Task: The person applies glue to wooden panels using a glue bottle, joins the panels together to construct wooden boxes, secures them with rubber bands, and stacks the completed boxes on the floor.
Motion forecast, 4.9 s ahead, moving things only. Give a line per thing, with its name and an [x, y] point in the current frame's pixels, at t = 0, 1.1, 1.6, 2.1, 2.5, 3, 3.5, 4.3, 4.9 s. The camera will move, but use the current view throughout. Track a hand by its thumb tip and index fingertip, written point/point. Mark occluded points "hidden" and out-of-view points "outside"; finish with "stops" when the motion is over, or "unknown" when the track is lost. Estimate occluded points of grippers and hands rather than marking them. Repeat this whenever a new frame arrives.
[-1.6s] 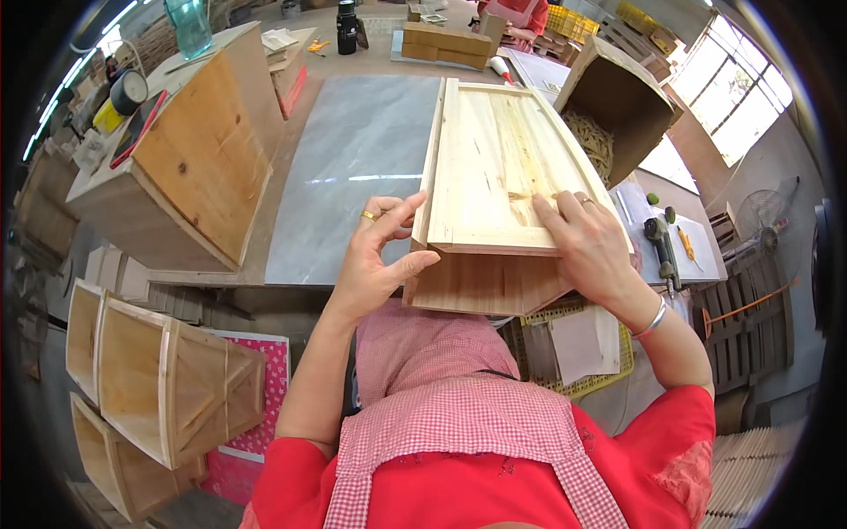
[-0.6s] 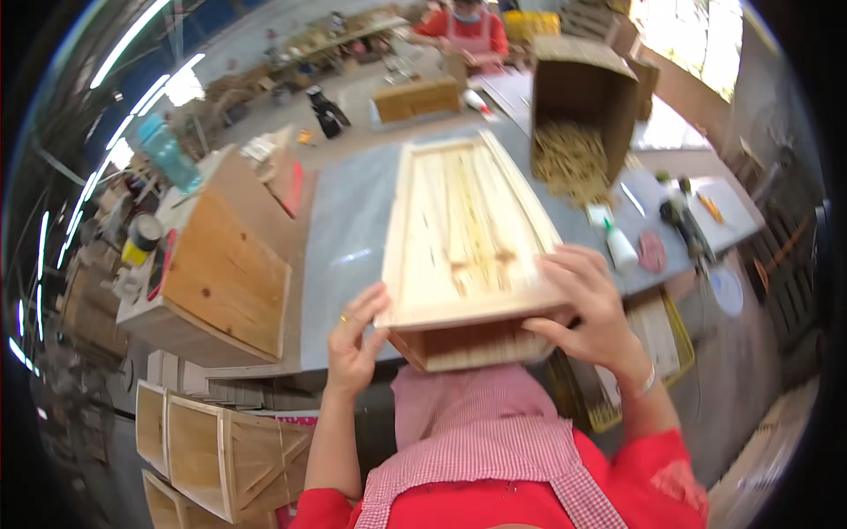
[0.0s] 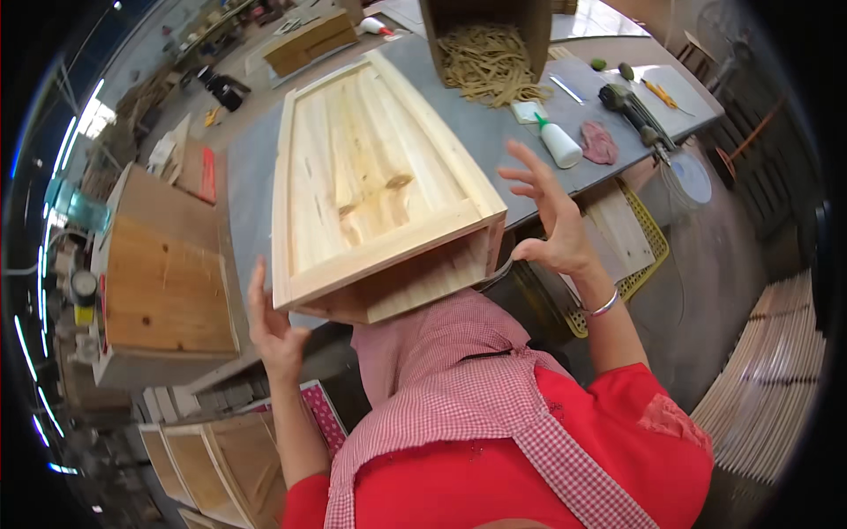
tapered wooden box: [377, 192] [377, 192] [377, 192] [377, 192] [377, 192] [377, 192] [377, 192] [386, 182] [359, 167]
tan rubber band: hidden hidden hidden [451, 25] outside [323, 4] [303, 224] [338, 233] [352, 237]
left hand: [311, 314]/[279, 278] [377, 338]/[369, 324] [344, 340]/[344, 317] [307, 338]/[285, 311] [295, 332]/[271, 307] [252, 217]/[182, 173] [263, 325]/[242, 339] [362, 331]/[358, 312] [477, 222]/[496, 177]
right hand: [502, 251]/[505, 175] [473, 76]/[475, 76] [457, 16]/[462, 21] outside [468, 2]/outside [352, 2]/outside [462, 138]/[504, 145] [492, 207]/[483, 189] [496, 175]/[490, 169]

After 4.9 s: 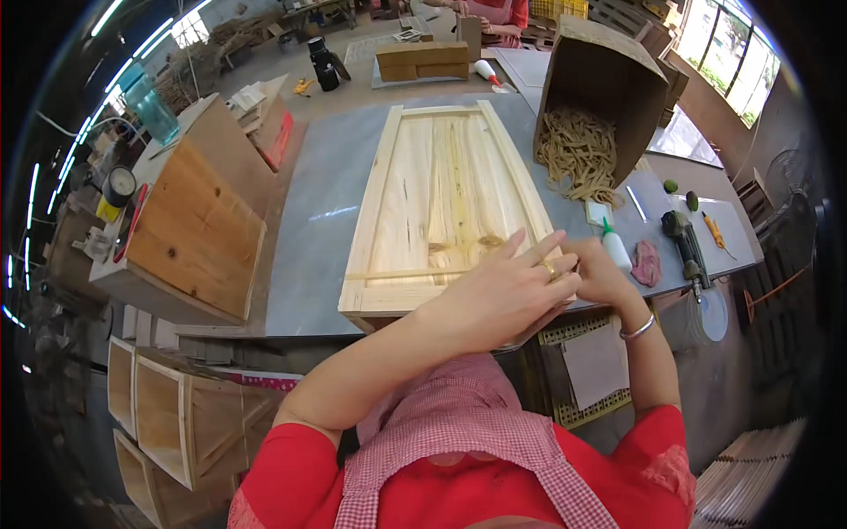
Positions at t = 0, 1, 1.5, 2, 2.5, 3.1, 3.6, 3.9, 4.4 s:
tapered wooden box: [447, 212] [443, 213] [453, 233] [454, 216] [451, 205] [452, 212] [448, 224] stops
tan rubber band: [417, 272] [396, 257] [493, 169] [445, 203] stops
tan rubber band: hidden hidden hidden hidden hidden [574, 122] [334, 301] [415, 357] [456, 349]
left hand: [539, 309]/[571, 279] [372, 321]/[358, 276] [347, 324]/[343, 290] [348, 330]/[339, 298] [359, 332]/[347, 296] [360, 326]/[350, 289] [345, 272]/[328, 248] [338, 375]/[314, 375] [346, 356]/[361, 340]
right hand: [560, 267]/[556, 260] [434, 233]/[428, 212] [404, 156]/[414, 151] [525, 192]/[535, 187] [571, 129]/[574, 135] [581, 108]/[581, 110] [380, 300]/[383, 273] [506, 344]/[547, 335] [558, 333]/[565, 336]

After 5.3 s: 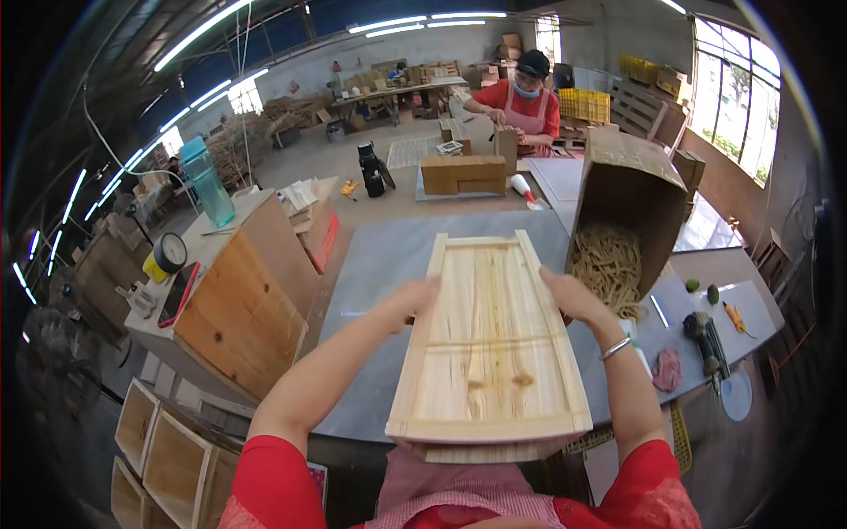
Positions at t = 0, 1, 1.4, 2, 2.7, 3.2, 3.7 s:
tapered wooden box: [490, 344] [456, 279] [448, 294] [512, 313] [463, 302] [409, 342] [435, 312]
tan rubber band: [492, 341] [492, 341] [492, 341] [492, 341] [469, 385] [459, 385] [459, 385]
left hand: [435, 279]/[430, 295] [386, 309]/[377, 288] [379, 334]/[378, 327] [440, 311]/[397, 227] [552, 263]/[553, 243] [329, 270]/[326, 246] [388, 288]/[395, 308]
right hand: [543, 273]/[547, 292] [527, 321]/[564, 275] [513, 342]/[544, 298] [515, 334]/[509, 341] [553, 322]/[555, 331] [569, 220]/[572, 216] [594, 202]/[592, 234]

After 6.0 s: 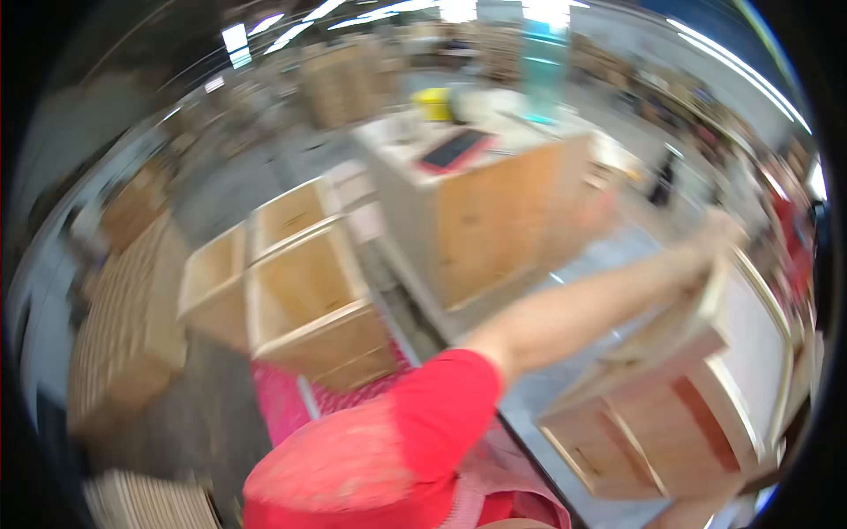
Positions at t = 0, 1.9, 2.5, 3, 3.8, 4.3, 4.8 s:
tapered wooden box: [675, 390] [629, 325] [674, 319] [681, 312] [708, 338] [723, 336] [723, 336]
tan rubber band: hidden hidden hidden hidden hidden [747, 255] [736, 269]
left hand: [739, 242]/[734, 249] [611, 174]/[617, 186] [642, 202]/[641, 213] [654, 218]/[649, 222] [660, 268]/[658, 267] [754, 249]/[775, 207] [743, 174]/[729, 190]
right hand: [805, 338]/[797, 341] [722, 436]/[721, 436] [731, 461]/[731, 458] [763, 428]/[765, 426] [739, 370]/[734, 378] [779, 261]/[780, 240] [776, 304]/[779, 310]

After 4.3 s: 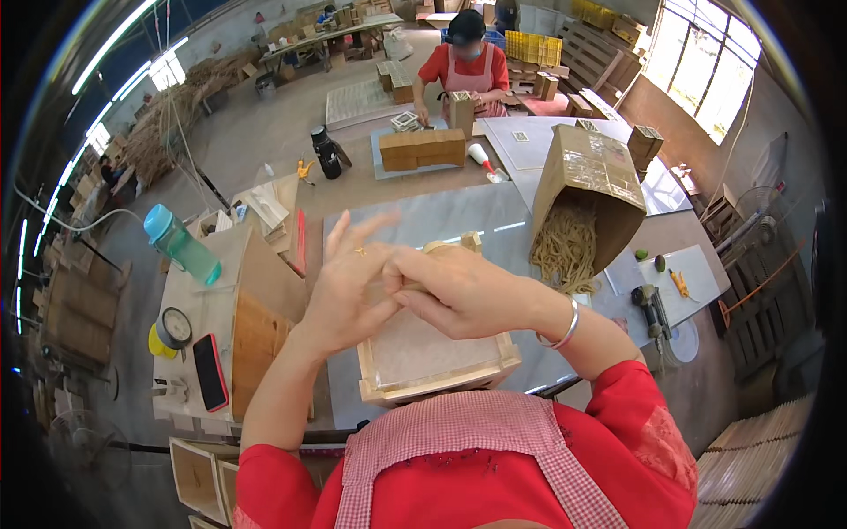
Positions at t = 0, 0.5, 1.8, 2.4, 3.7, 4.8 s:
tapered wooden box: [434, 331] [434, 331] [434, 331] [434, 331] [433, 321] [455, 314]
tan rubber band: [397, 283] [404, 294] [509, 271] [472, 303] [373, 301] [373, 301]
left hand: [396, 289]/[390, 239] [341, 288]/[341, 307] [363, 398]/[360, 380] [500, 376]/[494, 349] [338, 323]/[331, 303] [483, 372]/[474, 358]
right hand: [415, 301]/[405, 287] [444, 297]/[453, 290] [517, 365]/[533, 350] [496, 356]/[508, 350] [481, 287]/[471, 261] [496, 325]/[494, 324]

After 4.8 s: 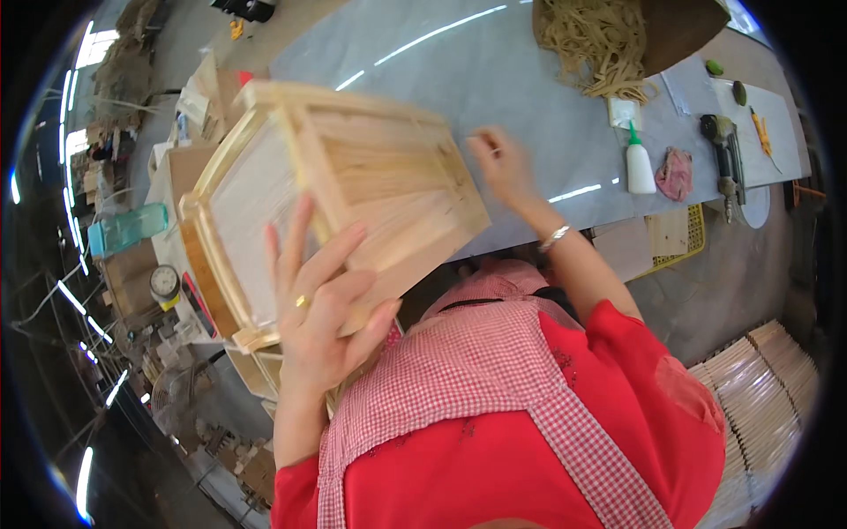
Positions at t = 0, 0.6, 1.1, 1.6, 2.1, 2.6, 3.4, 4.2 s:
tapered wooden box: [337, 205] [292, 228] [269, 235] [367, 165] [368, 152] [228, 200] [287, 259] [242, 326]
pink rag: [674, 173] [682, 156] [484, 121] [556, 129] [556, 129] hidden hidden hidden
left hand: [380, 303]/[355, 291] [292, 339]/[271, 326] [312, 324]/[285, 312] [235, 239]/[221, 197] [286, 167]/[329, 145] [173, 269]/[196, 204] [249, 268]/[260, 253] [239, 300]/[242, 293]
right hand: [486, 148]/[486, 144] [666, 149]/[667, 143] [495, 124]/[493, 121] [437, 133]/[437, 135] [423, 123]/[423, 109] [428, 129]/[340, 102] [279, 353]/[252, 346] [282, 336]/[257, 332]

